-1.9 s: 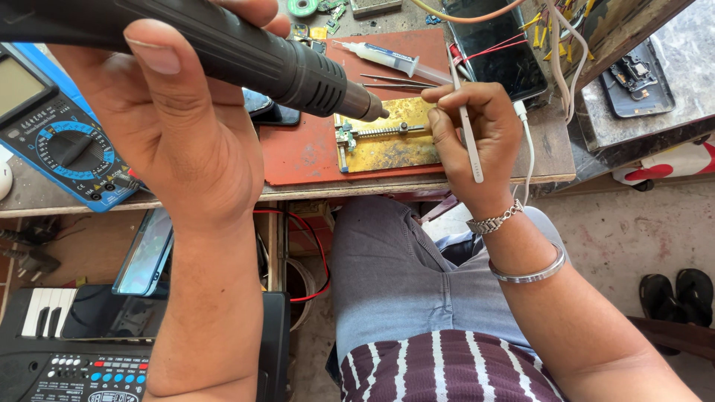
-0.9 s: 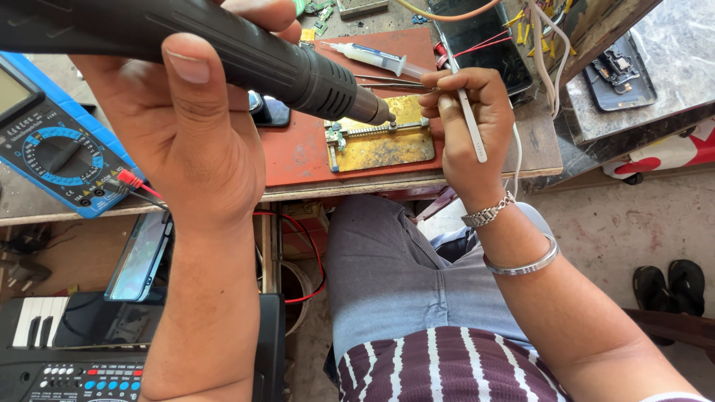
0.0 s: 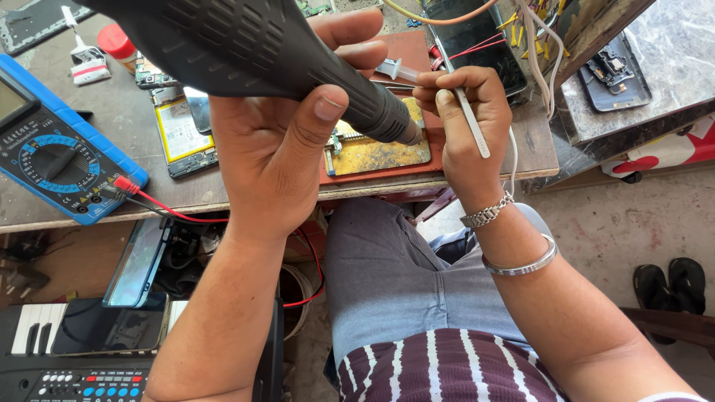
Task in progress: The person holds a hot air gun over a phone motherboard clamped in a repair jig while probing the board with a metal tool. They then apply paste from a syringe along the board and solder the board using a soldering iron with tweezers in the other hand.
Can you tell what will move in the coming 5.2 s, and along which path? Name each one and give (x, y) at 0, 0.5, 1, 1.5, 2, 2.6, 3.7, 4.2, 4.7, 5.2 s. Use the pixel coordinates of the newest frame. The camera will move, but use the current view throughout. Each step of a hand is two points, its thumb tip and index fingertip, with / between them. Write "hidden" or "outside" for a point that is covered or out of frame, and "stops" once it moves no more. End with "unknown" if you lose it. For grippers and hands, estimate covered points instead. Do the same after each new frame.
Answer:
black hot air gun: (257, 50) (251, 50) (241, 47) (219, 40) (259, 43) (271, 47) (262, 42) (256, 38) (241, 37) (229, 33)
left hand: (333, 102)/(325, 47) (323, 100)/(316, 47) (313, 96)/(288, 34) (274, 80)/(229, 29) (307, 71)/(269, 34) (327, 81)/(289, 42) (318, 70)/(277, 32) (304, 65)/(261, 30) (295, 65)/(246, 30) (285, 54)/(226, 21)

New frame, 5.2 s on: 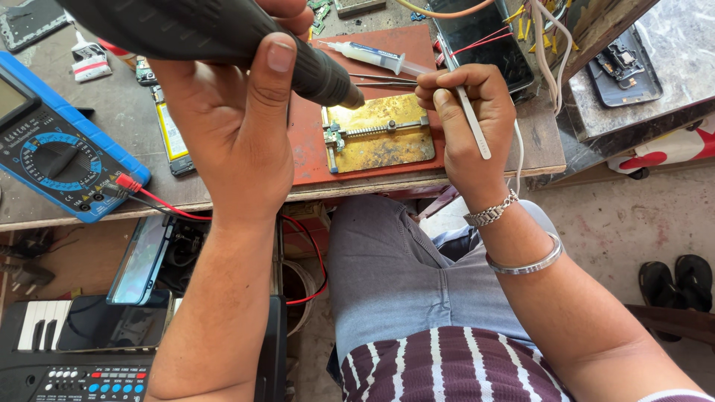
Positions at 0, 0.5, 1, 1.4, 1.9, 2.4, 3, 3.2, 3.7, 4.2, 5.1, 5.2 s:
black hot air gun: (229, 29) (200, 26) (197, 23) (203, 27) (198, 30) (207, 31) (215, 41) (211, 45) (212, 52) (225, 56) (256, 34) (255, 34)
left hand: (286, 50)/(226, 16) (242, 35)/outside (235, 25)/outside (243, 29)/outside (241, 20)/outside (240, 23)/outside (248, 27)/(215, 2) (240, 21)/(206, 3) (246, 19)/(214, 9) (242, 29)/(218, 11) (294, 50)/(249, 13) (297, 56)/(246, 19)

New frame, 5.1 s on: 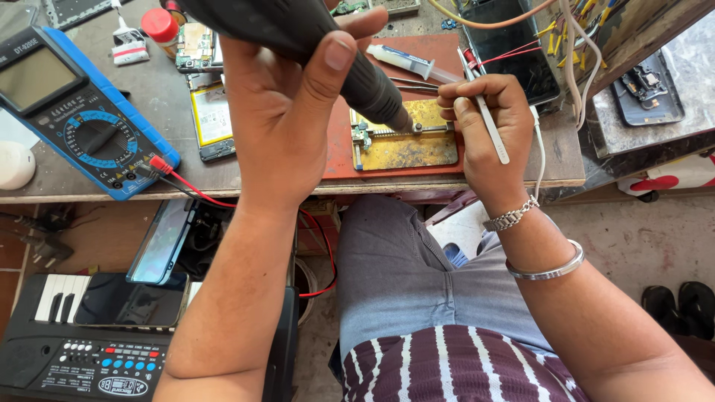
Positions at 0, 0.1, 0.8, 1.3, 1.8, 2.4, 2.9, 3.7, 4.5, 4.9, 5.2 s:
black hot air gun: (304, 31) (302, 32) (245, 26) (267, 28) (236, 27) (267, 29) (239, 31) (242, 32) (261, 32) stops
left hand: (339, 49)/(299, 11) (340, 55)/(295, 16) (290, 25)/(244, 1) (316, 43)/(254, 3) (284, 34)/outside (309, 39)/(257, 9) (278, 24)/outside (280, 31)/outside (300, 36)/(249, 6) (307, 40)/(255, 9) (307, 39)/(255, 10)

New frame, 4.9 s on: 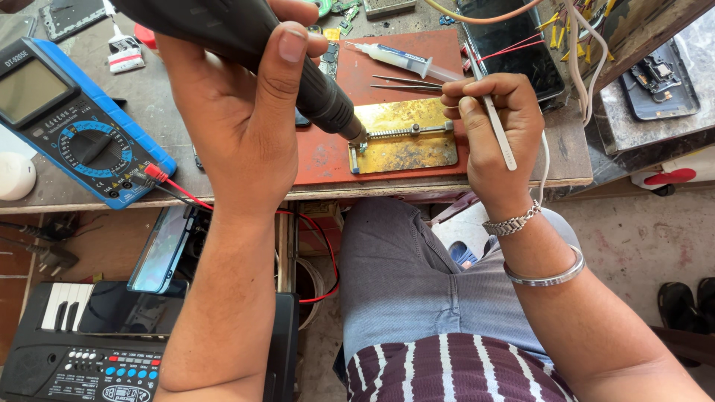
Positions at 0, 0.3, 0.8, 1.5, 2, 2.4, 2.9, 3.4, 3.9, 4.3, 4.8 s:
black hot air gun: (248, 36) (250, 35) (249, 36) (246, 35) (249, 37) (260, 44) (243, 38) (253, 41) stops
left hand: (293, 42)/(240, 12) (293, 41)/(240, 13) (291, 42)/(237, 11) (291, 42)/(236, 9) (293, 37)/(239, 9) (305, 44)/(255, 18) (286, 40)/(228, 15) (292, 44)/(236, 17) stops

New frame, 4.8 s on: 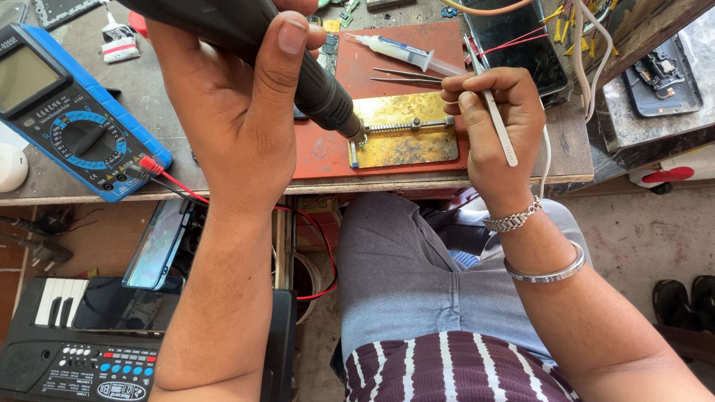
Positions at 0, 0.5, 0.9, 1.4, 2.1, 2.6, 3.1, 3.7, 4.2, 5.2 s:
flat silver metal tweezers: (489, 100) (489, 100) (490, 101) (491, 101) (492, 102) (501, 87) (446, 155) (451, 125) (439, 134) (425, 132)
left hand: (290, 37)/(232, 4) (287, 37)/(230, 3) (292, 34)/(234, 3) (294, 35)/(236, 7) (294, 37)/(236, 6) (300, 35)/(243, 4) (301, 34)/(244, 7) (297, 33)/(243, 7) (300, 33)/(247, 10) (296, 32)/(236, 0)
right hand: (469, 93)/(475, 85) (469, 93)/(475, 85) (470, 93)/(476, 85) (471, 92)/(475, 91) (471, 93)/(475, 91) (454, 110)/(489, 68) (455, 188)/(458, 110) (466, 135)/(461, 121) (456, 142)/(449, 123) (437, 125)/(439, 121)

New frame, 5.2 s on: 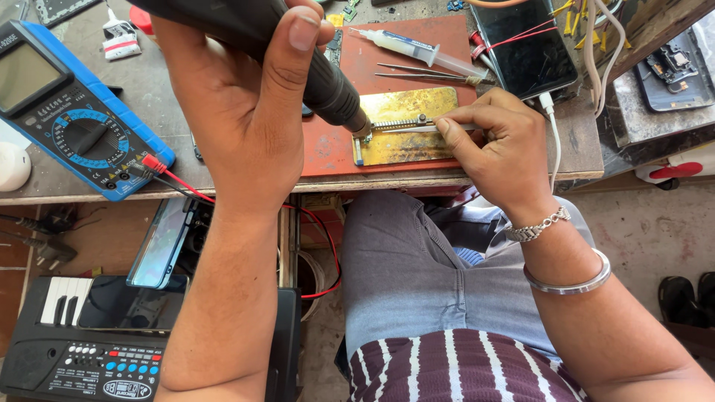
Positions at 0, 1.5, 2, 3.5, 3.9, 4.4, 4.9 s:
right hand: (443, 121)/(445, 117) (434, 127)/(439, 120) (431, 123)/(440, 118) (429, 126)/(440, 122) stops

